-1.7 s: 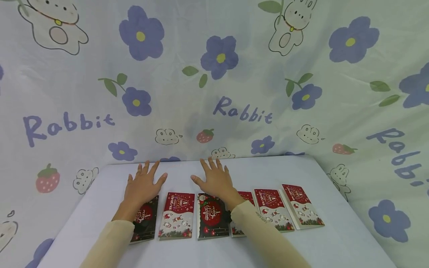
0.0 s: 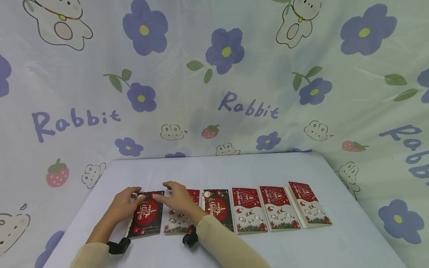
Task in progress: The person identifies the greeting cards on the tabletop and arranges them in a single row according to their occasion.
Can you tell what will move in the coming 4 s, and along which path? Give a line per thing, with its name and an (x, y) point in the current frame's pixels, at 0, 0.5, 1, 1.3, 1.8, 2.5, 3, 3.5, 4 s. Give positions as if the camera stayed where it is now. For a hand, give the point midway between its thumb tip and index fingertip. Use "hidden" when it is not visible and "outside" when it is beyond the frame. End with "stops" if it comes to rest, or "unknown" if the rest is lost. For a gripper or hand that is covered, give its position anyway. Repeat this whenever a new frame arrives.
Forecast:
dark green Christmas card with red circle: (147, 214) (147, 214) (147, 214) (148, 214) (149, 214) (146, 213) (144, 214) (148, 204) (150, 203)

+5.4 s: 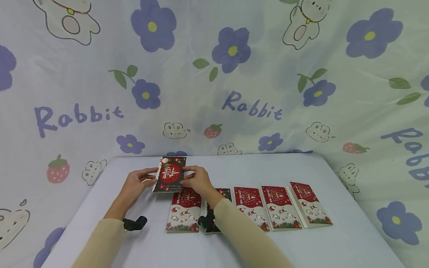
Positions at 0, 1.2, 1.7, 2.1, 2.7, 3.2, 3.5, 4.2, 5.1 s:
left hand: (149, 175) (157, 176) (157, 176) (158, 177) (158, 176) (156, 170) (167, 171) (196, 186) (200, 191)
right hand: (173, 176) (175, 176) (174, 178) (174, 179) (173, 179) (175, 172) (184, 171) (210, 177) (219, 184)

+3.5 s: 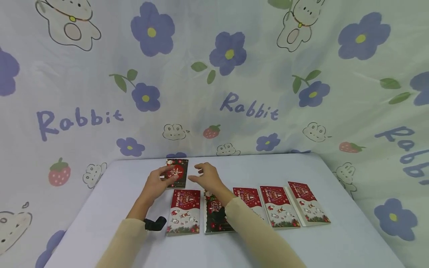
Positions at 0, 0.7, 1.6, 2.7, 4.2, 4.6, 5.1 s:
dark green Christmas card with red circle: (219, 210) (219, 210) (219, 210) (219, 210) (220, 195) (226, 190) (221, 184)
left hand: (167, 173) (195, 187) (200, 192) (200, 193) (202, 178) (211, 186) (205, 182)
right hand: (183, 173) (210, 178) (218, 185) (219, 186) (223, 176) (230, 172) (226, 173)

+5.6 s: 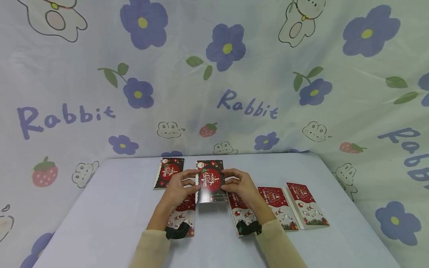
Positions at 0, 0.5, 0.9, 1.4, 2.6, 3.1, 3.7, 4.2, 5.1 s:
dark green Christmas card with red circle: (210, 181) (210, 181) (204, 177) (196, 169) stops
left hand: (193, 180) (191, 180) (185, 177) (178, 169) (178, 174) (178, 174) (179, 174) (180, 174) (170, 182)
right hand: (214, 180) (214, 181) (207, 176) (198, 169) (195, 173) (195, 175) (195, 176) (194, 175) (185, 182)

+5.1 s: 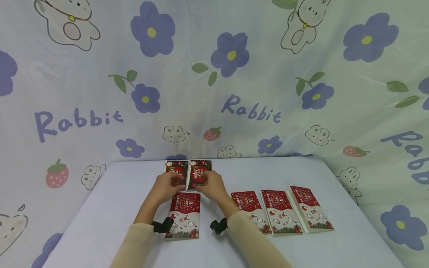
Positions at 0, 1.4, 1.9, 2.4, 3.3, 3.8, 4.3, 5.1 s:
red and white Christmas card: (184, 215) (185, 216) (185, 214) (185, 213) (202, 194) (202, 191) (194, 184) (198, 183)
left hand: (175, 184) (169, 197) (169, 194) (169, 192) (186, 188) (184, 189) (176, 182) (179, 182)
right hand: (190, 184) (189, 201) (190, 197) (188, 196) (206, 177) (206, 175) (198, 181) (201, 182)

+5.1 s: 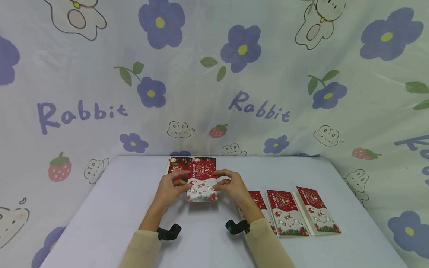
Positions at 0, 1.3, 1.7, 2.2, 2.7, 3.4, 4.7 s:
red and white Christmas card: (202, 181) (229, 170) stops
left hand: (183, 179) (212, 168) (214, 171) (214, 173) (214, 174) (215, 171) (232, 187)
right hand: (206, 180) (230, 169) (230, 170) (230, 172) (230, 172) (231, 171) (241, 183)

